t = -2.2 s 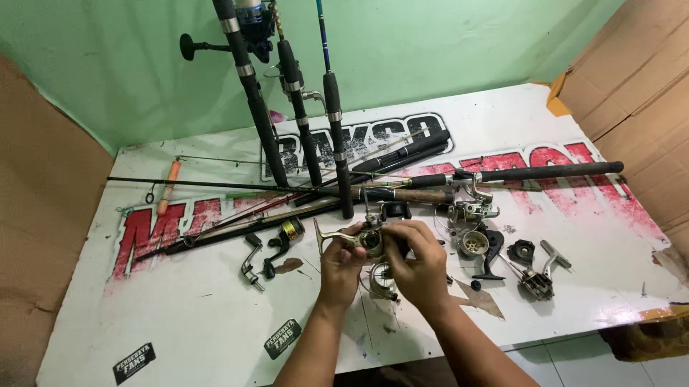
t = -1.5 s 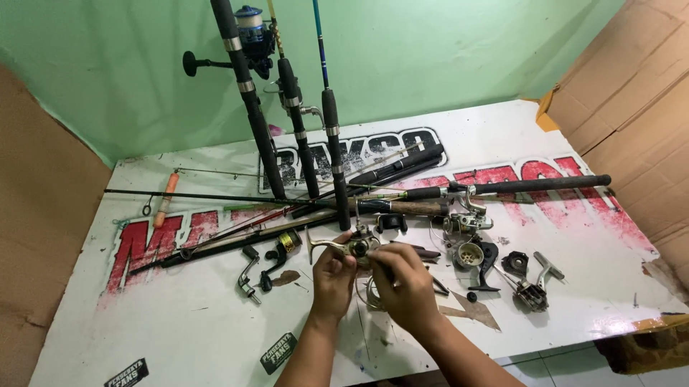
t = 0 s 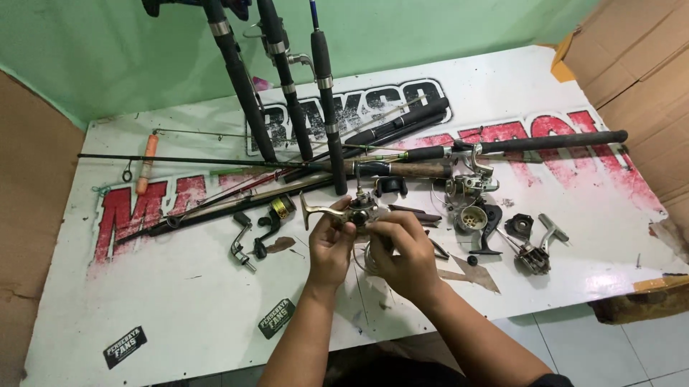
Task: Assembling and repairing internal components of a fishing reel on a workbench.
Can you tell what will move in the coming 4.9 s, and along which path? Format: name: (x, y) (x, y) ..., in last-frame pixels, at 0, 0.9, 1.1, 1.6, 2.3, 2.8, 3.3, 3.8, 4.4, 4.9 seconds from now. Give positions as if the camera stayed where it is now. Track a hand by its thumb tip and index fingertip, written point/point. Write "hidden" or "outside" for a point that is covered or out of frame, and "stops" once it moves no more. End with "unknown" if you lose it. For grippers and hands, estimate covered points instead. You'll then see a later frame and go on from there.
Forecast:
dark folded piece of sandpaper: (385, 242) (384, 243) (393, 234) (394, 233) (387, 234) (384, 234) (388, 229) (388, 233) (390, 227) (384, 235)
left hand: (351, 226)/(347, 201) (338, 227)/(340, 205) (342, 230)/(343, 210) (346, 218)/(346, 188) (360, 233)/(347, 196) (362, 234)/(345, 199) (361, 231)/(344, 201) (361, 233)/(347, 200) (364, 233)/(349, 199) (357, 232)/(343, 199)
right hand: (372, 230)/(367, 225) (369, 236)/(365, 231) (377, 223)/(373, 216) (377, 233)/(378, 222) (369, 234)/(372, 223) (369, 227)/(368, 220) (376, 222)/(372, 214) (374, 224)/(373, 216) (377, 217)/(374, 209) (369, 230)/(366, 219)

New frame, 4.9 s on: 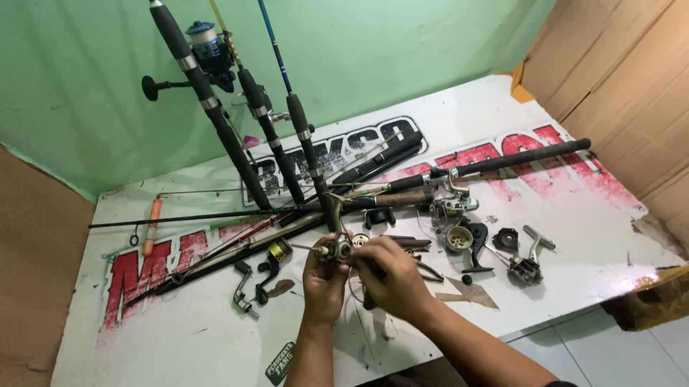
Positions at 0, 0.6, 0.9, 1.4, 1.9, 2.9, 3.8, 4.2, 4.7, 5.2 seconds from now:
metallic spinning reel body with shaft: (339, 249) (336, 249) (337, 249) (339, 247) (342, 251) (341, 248) (338, 248) (343, 250) (344, 251) (352, 255)
dark folded piece of sandpaper: (372, 267) (370, 267) (371, 268) (368, 268) (374, 257) (370, 268) (368, 272) (374, 261) (374, 267) (380, 240)
left hand: (348, 268)/(333, 237) (347, 266)/(330, 236) (347, 268)/(329, 236) (347, 265)/(332, 236) (355, 267)/(336, 238) (349, 266)/(331, 237) (348, 265)/(330, 237) (354, 267)/(333, 240) (349, 267)/(338, 236) (358, 274)/(350, 240)
right hand: (358, 264)/(354, 254) (356, 260)/(353, 254) (354, 261)/(354, 255) (355, 263)/(352, 254) (361, 251)/(357, 243) (354, 263)/(353, 256) (353, 266)/(347, 258) (361, 255)/(357, 247) (360, 265)/(356, 256) (369, 234)/(365, 227)

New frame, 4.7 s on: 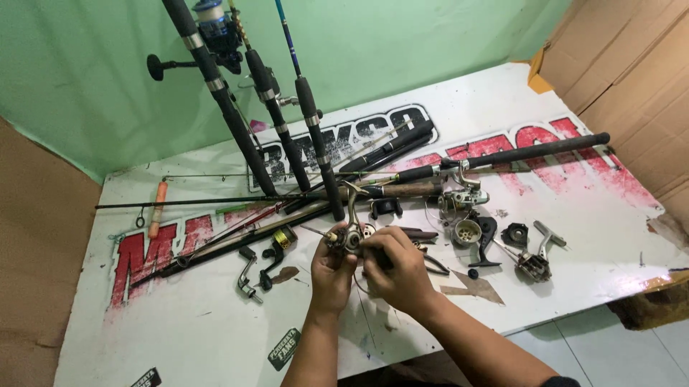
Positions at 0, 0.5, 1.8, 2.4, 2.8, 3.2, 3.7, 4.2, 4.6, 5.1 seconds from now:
metallic spinning reel body with shaft: (350, 240) (358, 244) (361, 247) (361, 246) (362, 248) (354, 246) (343, 238) stops
dark folded piece of sandpaper: (380, 257) (387, 230) (392, 226) (391, 226) (391, 231) (382, 244) (377, 260) (382, 254) (386, 240) (380, 251)
left hand: (356, 256)/(345, 224) (364, 263)/(357, 229) (364, 265)/(362, 231) (364, 264)/(360, 230) (365, 265)/(362, 230) (356, 261)/(353, 226) (343, 255)/(339, 220) (348, 256)/(346, 225) stops
right hand: (366, 254)/(362, 245) (376, 224)/(373, 217) (379, 218)/(375, 213) (378, 219)/(375, 211) (377, 223)/(374, 220) (368, 237)/(365, 232) (359, 252)/(355, 245) (366, 247)/(362, 239) (371, 233)/(369, 225) (366, 245)/(363, 237)

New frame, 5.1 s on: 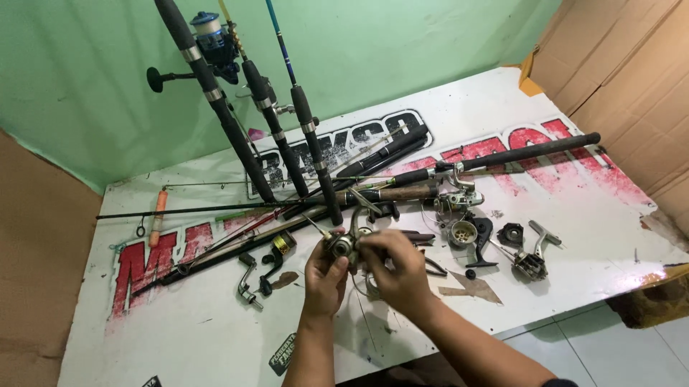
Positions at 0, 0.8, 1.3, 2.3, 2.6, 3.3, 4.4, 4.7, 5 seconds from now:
dark folded piece of sandpaper: (377, 256) (361, 226) (364, 231) (383, 240) (383, 243) (375, 252) (362, 252) (371, 250) (372, 254)
left hand: (346, 257)/(342, 228) (351, 260)/(343, 233) (356, 261)/(348, 232) (368, 260)/(354, 233) (364, 261)/(349, 232) (356, 264)/(342, 232) (346, 260)/(334, 234) (356, 262)/(338, 235) (348, 259)/(332, 236)
right hand: (362, 250)/(359, 242) (367, 232)/(362, 226) (366, 236)/(364, 230) (372, 231)/(365, 226) (370, 236)/(366, 229) (366, 244)/(362, 239) (364, 245)/(360, 233) (358, 250)/(359, 236) (357, 246)/(352, 237)

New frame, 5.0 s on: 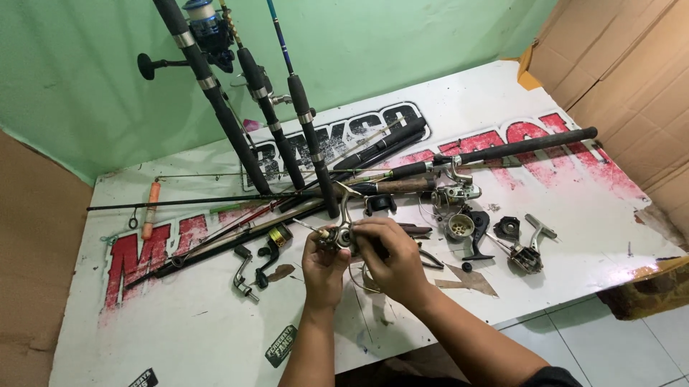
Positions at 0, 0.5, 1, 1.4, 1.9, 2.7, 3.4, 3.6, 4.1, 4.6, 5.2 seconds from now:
dark folded piece of sandpaper: (372, 245) (367, 250) (368, 250) (368, 243) (379, 220) (376, 234) (373, 234) (364, 253) (370, 244) (354, 251) (357, 238)
left hand: (348, 251)/(332, 228) (346, 252)/(333, 231) (347, 251)/(336, 228) (345, 253)/(338, 229) (356, 257)/(347, 233) (353, 254)/(347, 229) (344, 253)/(341, 227) (336, 253)/(336, 227) stops
right hand: (358, 237)/(353, 229) (355, 245)/(352, 237) (356, 244)/(354, 236) (362, 234)/(356, 227) (371, 214)/(370, 206) (367, 235)/(362, 225) (365, 233)/(361, 223) (357, 254)/(354, 243) (362, 241)/(357, 231) (351, 258)/(347, 249) (353, 249)/(347, 243)

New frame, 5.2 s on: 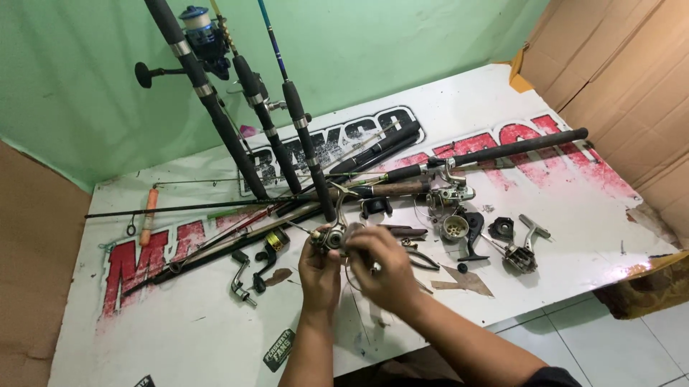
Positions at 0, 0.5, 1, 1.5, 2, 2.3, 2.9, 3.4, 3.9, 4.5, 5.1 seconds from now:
metallic spinning reel body with shaft: (332, 239) (330, 235) (341, 243) (327, 241) (333, 243) (340, 240) (347, 241) (350, 243) (350, 243) (342, 238) (341, 240)
dark folded piece of sandpaper: (353, 239) (348, 248) (359, 222) (351, 247) (355, 240) (362, 231) (361, 227) (370, 212) (367, 212) (365, 249) (363, 244)
left hand: (338, 253)/(331, 227) (331, 251)/(327, 226) (344, 256)/(338, 230) (328, 257)/(326, 232) (335, 256)/(335, 231) (345, 253)/(339, 227) (365, 256)/(352, 231) (366, 258)/(354, 232) (366, 257)/(355, 232) (344, 253)/(335, 227) (348, 255)/(338, 228)
right hand: (349, 249)/(343, 243) (346, 261)/(343, 255) (354, 232)/(350, 223) (351, 253)/(347, 245) (352, 250)/(350, 240) (355, 236)/(353, 227) (359, 230)/(353, 221) (369, 215)/(366, 203) (368, 220)/(362, 210) (358, 254)/(355, 243) (359, 248)/(355, 239)

